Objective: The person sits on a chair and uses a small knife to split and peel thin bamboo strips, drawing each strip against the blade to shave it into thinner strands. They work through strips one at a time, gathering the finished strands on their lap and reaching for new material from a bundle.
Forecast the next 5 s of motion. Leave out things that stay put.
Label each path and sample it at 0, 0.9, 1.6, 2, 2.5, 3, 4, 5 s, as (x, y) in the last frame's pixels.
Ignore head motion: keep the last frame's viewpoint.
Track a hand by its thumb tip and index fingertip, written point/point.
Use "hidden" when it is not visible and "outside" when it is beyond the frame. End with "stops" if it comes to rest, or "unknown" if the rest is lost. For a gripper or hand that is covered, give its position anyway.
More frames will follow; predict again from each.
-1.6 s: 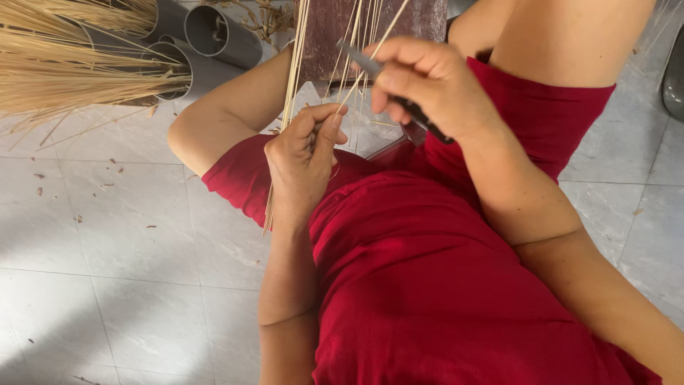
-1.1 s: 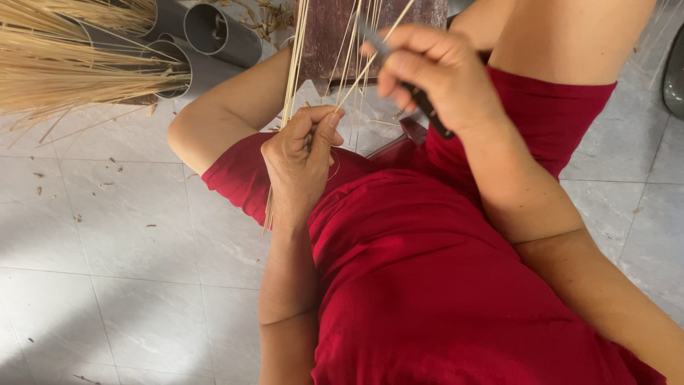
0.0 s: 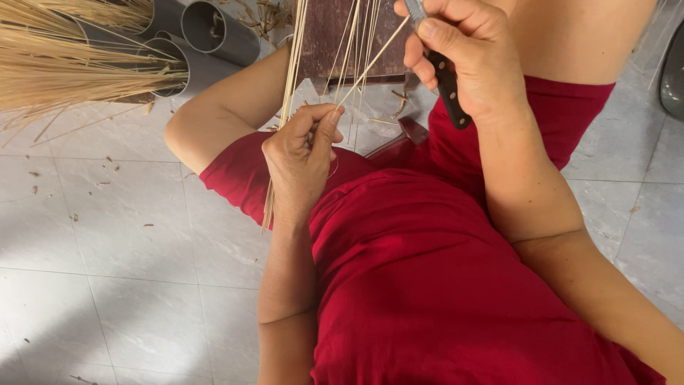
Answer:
small black-handled knife: (436, 57) (408, 74) (384, 103) (415, 69) (435, 54) (441, 50) (429, 60) (450, 46)
left hand: (337, 113)/(338, 110) (334, 108)/(335, 106) (328, 113)/(329, 111) (337, 124)/(329, 109) (336, 108)/(339, 105) (323, 118)/(326, 113) (334, 109)/(335, 106) (330, 115)/(333, 110)
right hand: (422, 19)/(405, 16) (394, 49)/(376, 38) (372, 84)/(351, 71) (403, 47)/(384, 35) (423, 23)/(402, 8) (433, 15)/(416, 2) (417, 34)/(398, 18) (439, 10)/outside

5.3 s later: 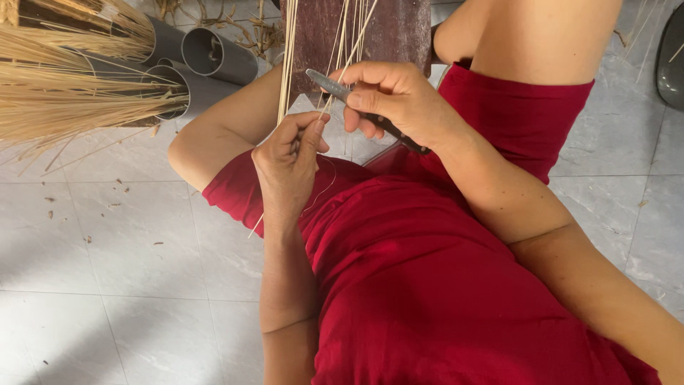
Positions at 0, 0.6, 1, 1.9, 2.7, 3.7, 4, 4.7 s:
small black-handled knife: (367, 110) (397, 78) (464, 16) (458, 8) (422, 23) (420, 53) (419, 53) (405, 73)
thin bamboo strip: (322, 114) (325, 114) (326, 46) outside hidden hidden hidden hidden
thin bamboo strip: hidden hidden hidden hidden (282, 46) (259, 23) (226, 10) (345, 85)
left hand: (320, 123)/(321, 117) (314, 131)/(317, 126) (311, 99)/(315, 90) outside (281, 38)/(287, 37) (258, 29)/(266, 28) (228, 6)/(233, 5) (340, 90)/(341, 86)
right hand: (355, 92)/(333, 80) (385, 56)/(366, 46) outside outside outside (409, 18)/(392, 8) (411, 19)/(394, 8) (392, 48)/(373, 28)

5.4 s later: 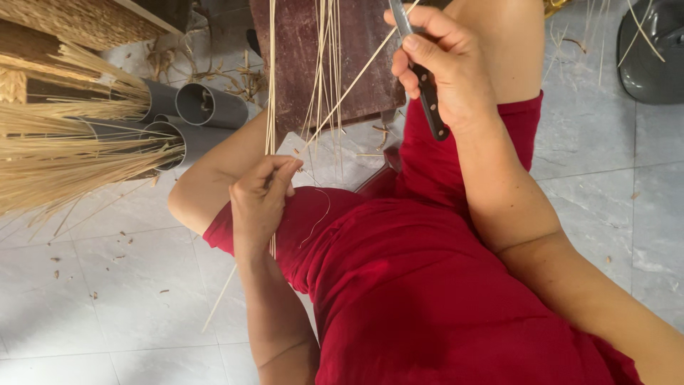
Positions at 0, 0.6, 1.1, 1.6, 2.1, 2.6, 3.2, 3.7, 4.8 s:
small black-handled knife: (418, 66) (442, 55) (384, 134) (369, 117) (440, 54) (337, 158) (382, 99) (420, 76) (410, 75)
thin bamboo strip: (310, 142) (305, 140) (285, 139) (313, 142) (292, 152) (307, 152) (308, 148) (258, 160) (300, 141)
left hand: (295, 162)/(297, 160) (282, 164)/(280, 161) (274, 170)/(277, 165) (294, 174)/(299, 172) (255, 199)/(261, 196) (297, 174)/(304, 167) (287, 180)/(292, 178) (248, 189)/(254, 186) (263, 192)/(268, 190)
right hand: (407, 37)/(391, 17) (439, 16)/outside (356, 103)/(332, 80) (353, 100)/(333, 92) (441, 15)/outside (321, 151)/(303, 145) (371, 80)/(354, 68) (415, 45)/(401, 27) (399, 50)/(386, 30)

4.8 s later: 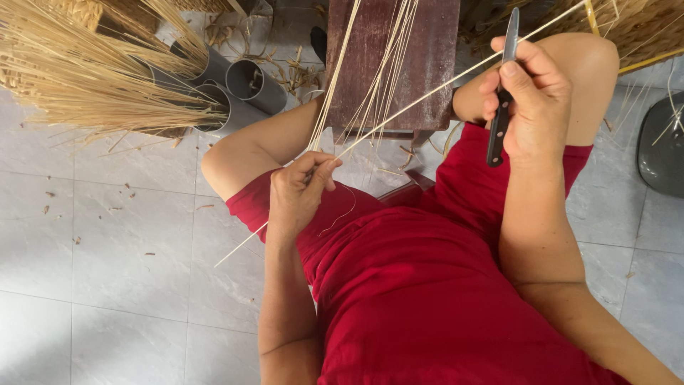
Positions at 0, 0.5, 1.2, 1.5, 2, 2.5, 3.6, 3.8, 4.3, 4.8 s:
small black-handled knife: (504, 90) (429, 138) (478, 101) (418, 147) (426, 139) (406, 158) (420, 149) (443, 131) (461, 107) (422, 144)
thin bamboo strip: (385, 123) (386, 131) (382, 135) (382, 135) (378, 137) (383, 134) (382, 137) (387, 133) (389, 132) (382, 136)
left hand: (333, 162)/(337, 162) (364, 153)/(368, 147) (350, 163)/(354, 161) (369, 154)/(372, 149) (359, 160)/(364, 158) (368, 152)/(372, 150) (372, 152)/(376, 148) (365, 156)/(369, 153) (359, 159)/(362, 158) (369, 153)/(373, 148)
right hand: (504, 65)/(495, 46) (415, 120)/(398, 107) (469, 79)/(457, 64) (401, 135)/(387, 128) (411, 122)/(397, 113) (395, 144)/(380, 131) (405, 129)/(391, 121) (427, 108)/(414, 101) (453, 86)/(442, 75) (407, 129)/(394, 118)

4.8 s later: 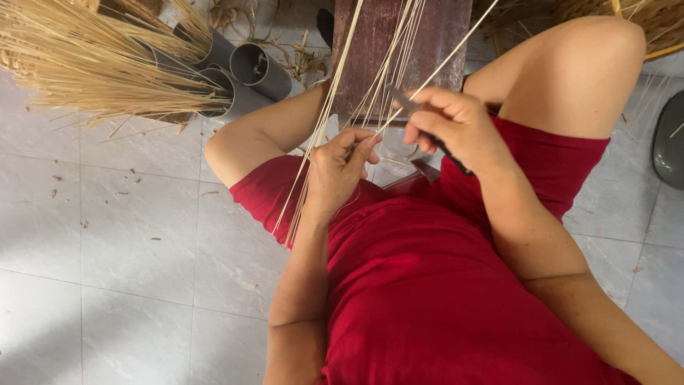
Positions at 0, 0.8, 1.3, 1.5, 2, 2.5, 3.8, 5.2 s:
small black-handled knife: (430, 132) (425, 132) (448, 110) (435, 134) (454, 110) (464, 96) (428, 129) (466, 103)
left hand: (374, 140)/(378, 136) (374, 142)/(378, 136) (372, 144)/(375, 144) (374, 140)/(377, 140) (375, 140)/(376, 141) (359, 142)/(361, 143) (373, 135)/(378, 133) (361, 147)/(370, 145)
right hand: (415, 115)/(401, 104) (408, 120)/(394, 107) (435, 93)/(421, 81) (417, 113)/(401, 99) (442, 88)/(429, 74) (455, 75)/(443, 62) (415, 108)/(400, 95) (464, 73)/(452, 60)

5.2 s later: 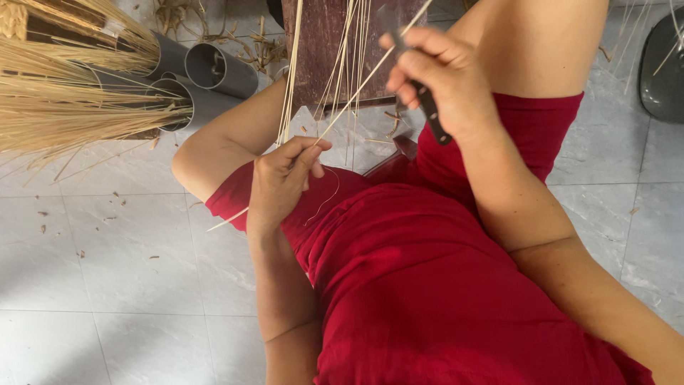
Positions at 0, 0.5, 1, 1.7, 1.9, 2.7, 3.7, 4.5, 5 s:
small black-handled knife: (418, 83) (508, 39) outside outside outside outside (413, 100) (457, 65) (568, 24)
thin bamboo strip: (331, 125) (311, 116) (273, 62) outside hidden hidden hidden hidden hidden
thin bamboo strip: hidden hidden hidden hidden hidden (299, 31) (352, 77) (361, 96) (372, 96)
left hand: (315, 149)/(325, 144) (244, 174)/(255, 172) (272, 86)/(282, 79) outside unknown
right hand: (409, 51)/(394, 37) outside/(524, 1) outside outside outside outside (406, 83)/(385, 51) (449, 40)/(431, 19) outside

